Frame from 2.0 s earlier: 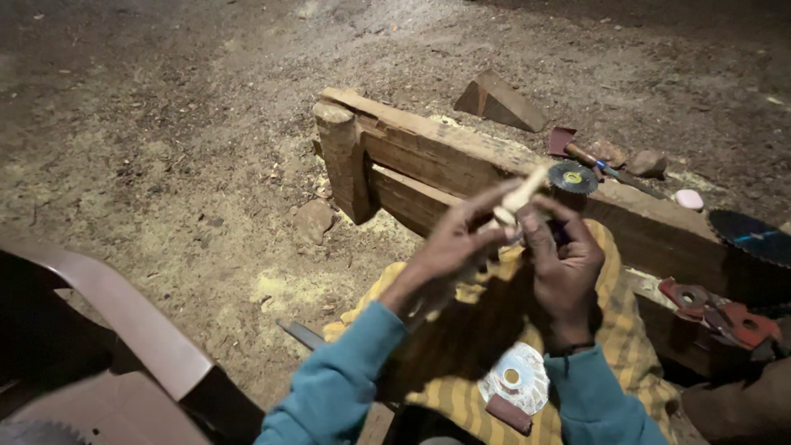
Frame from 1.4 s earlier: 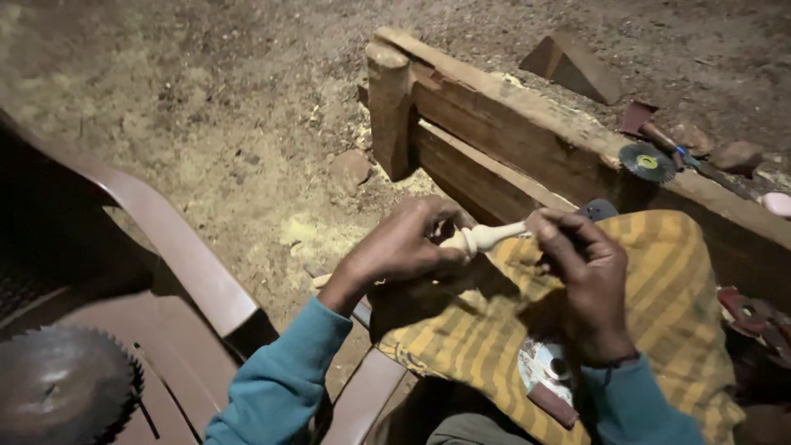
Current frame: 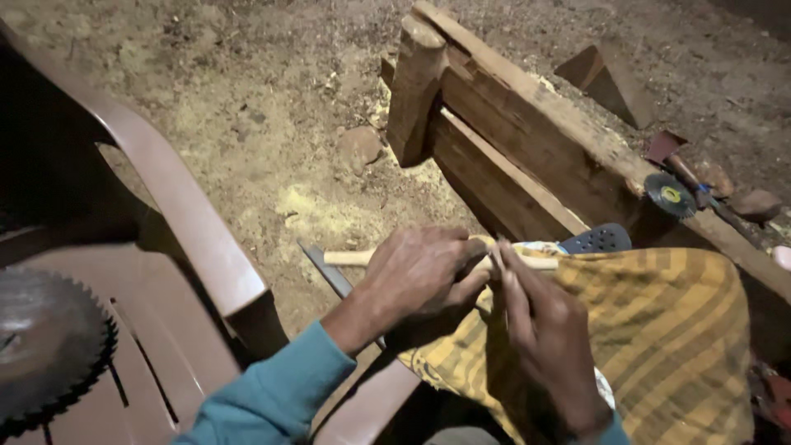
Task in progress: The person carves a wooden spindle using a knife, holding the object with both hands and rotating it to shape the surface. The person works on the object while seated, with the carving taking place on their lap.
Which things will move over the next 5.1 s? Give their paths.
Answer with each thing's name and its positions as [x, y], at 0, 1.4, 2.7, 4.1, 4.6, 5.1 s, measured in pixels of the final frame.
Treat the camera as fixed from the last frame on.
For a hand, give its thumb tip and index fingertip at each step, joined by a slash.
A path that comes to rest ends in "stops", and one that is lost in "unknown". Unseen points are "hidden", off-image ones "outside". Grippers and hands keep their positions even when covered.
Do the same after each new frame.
turned wooden spindle: [440, 260] [453, 266] [451, 256] [449, 245] [450, 247] [452, 252]
thin folded sandpaper piece: [498, 256] [509, 256] [503, 273] [508, 265] [505, 250] [508, 263]
left hand: [490, 271]/[479, 246] [312, 151]/[302, 138] [350, 192]/[366, 231] [369, 177]/[380, 217] stops

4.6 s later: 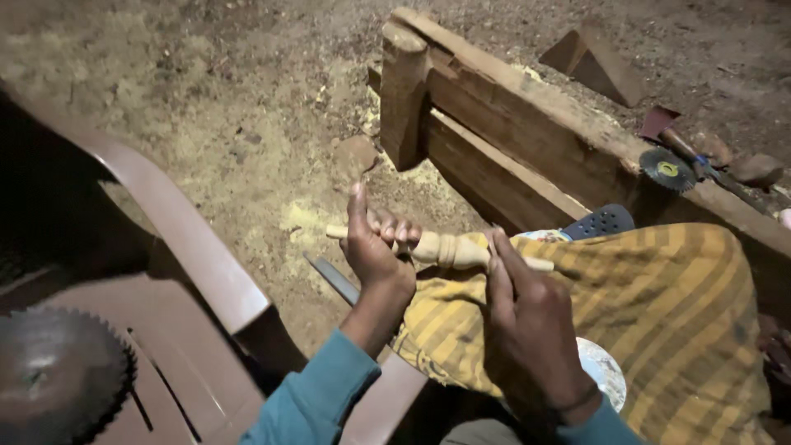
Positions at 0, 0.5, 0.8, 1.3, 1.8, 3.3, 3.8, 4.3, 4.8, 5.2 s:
thin folded sandpaper piece: [492, 246] [495, 258] [496, 261] [495, 248] [497, 264] [497, 253] [492, 241] [490, 248] [494, 261] [495, 243]
left hand: [353, 189]/[371, 228] [350, 190]/[372, 226] [351, 192]/[372, 224] [355, 204]/[372, 238] [356, 200]/[372, 234] [352, 201]/[371, 234] [351, 209]/[369, 236] [351, 210]/[365, 244] [352, 207]/[369, 238] [355, 209]/[371, 238]
right hand: [499, 275]/[500, 244] [497, 286]/[499, 245] [498, 285]/[500, 246] [497, 267]/[497, 232] [499, 281]/[502, 245] [498, 279]/[501, 237] [495, 261]/[497, 231] [489, 265]/[489, 234] [502, 280]/[502, 242] [497, 258]/[499, 227]

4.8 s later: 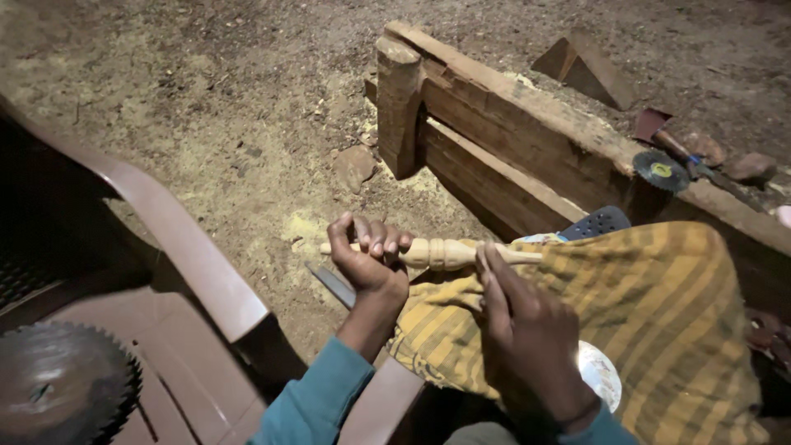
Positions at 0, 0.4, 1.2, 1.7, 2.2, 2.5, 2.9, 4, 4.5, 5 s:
thin folded sandpaper piece: [483, 260] [483, 243] [483, 259] [481, 249] [481, 263] [480, 264] [479, 244] [480, 249] [481, 261] [479, 252]
right hand: [491, 278]/[490, 241] [486, 257]/[487, 227] [484, 281]/[486, 240] [483, 262]/[482, 232] [481, 283]/[481, 246] [480, 281]/[480, 245] [483, 266]/[482, 234] [486, 268]/[484, 233] [483, 282]/[483, 243] [479, 262]/[478, 237]

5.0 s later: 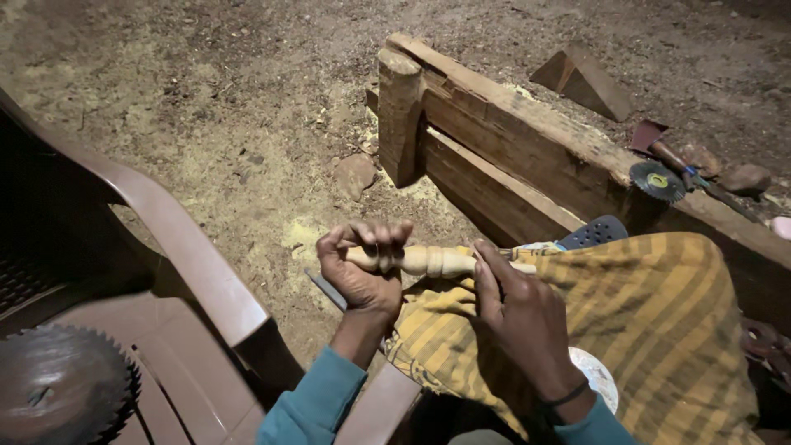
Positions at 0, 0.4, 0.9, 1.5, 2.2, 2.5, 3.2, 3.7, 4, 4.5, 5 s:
left hand: [337, 228]/[366, 248] [348, 215]/[362, 249] [348, 213]/[361, 245] [346, 218]/[357, 245] [331, 213]/[353, 233] [331, 213]/[352, 233] [162, 188]/[200, 177] [145, 209]/[187, 189] [274, 223]/[323, 216] [344, 224]/[375, 221] [343, 213]/[368, 238]
right hand: [479, 266]/[477, 242] [488, 285]/[487, 248] [479, 272]/[480, 237] [469, 270]/[475, 234] [473, 271]/[481, 238] stops

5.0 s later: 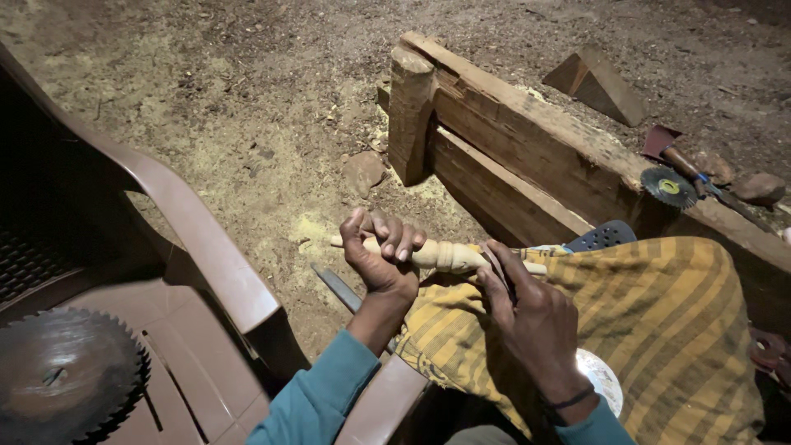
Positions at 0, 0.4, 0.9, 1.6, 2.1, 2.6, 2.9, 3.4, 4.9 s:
thin folded sandpaper piece: [494, 262] [487, 257] [490, 254] [490, 251] [490, 256] [493, 259] [495, 251] [494, 264] [496, 246]
left hand: [355, 210]/[378, 235] [352, 209]/[378, 237] [355, 206]/[380, 231] [358, 203]/[378, 228] [365, 204]/[379, 221] [363, 202]/[382, 217] [365, 200]/[380, 222] [367, 200]/[378, 227] [369, 199]/[382, 219]
right hand: [483, 275]/[494, 242] [489, 275]/[490, 244] [496, 269]/[491, 237] [493, 270]/[492, 237] [495, 278]/[497, 239] [497, 278]/[495, 241] [495, 263]/[492, 234] [496, 285]/[497, 246] [498, 259]/[496, 228]

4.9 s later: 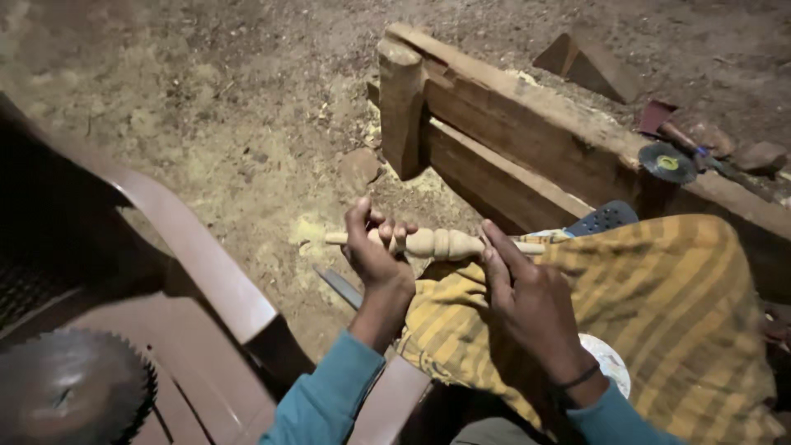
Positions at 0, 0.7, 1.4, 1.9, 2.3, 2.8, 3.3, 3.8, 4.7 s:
thin folded sandpaper piece: [486, 240] [486, 254] [484, 252] [488, 237] [484, 253] [484, 240] [485, 257] [484, 237] [482, 249]
right hand: [488, 253]/[485, 222] [489, 274]/[485, 238] [486, 269]/[485, 230] [491, 255]/[488, 222] [489, 271]/[486, 234] [484, 254]/[482, 224] [486, 278]/[485, 241] [485, 251]/[483, 222] [486, 271]/[485, 236]

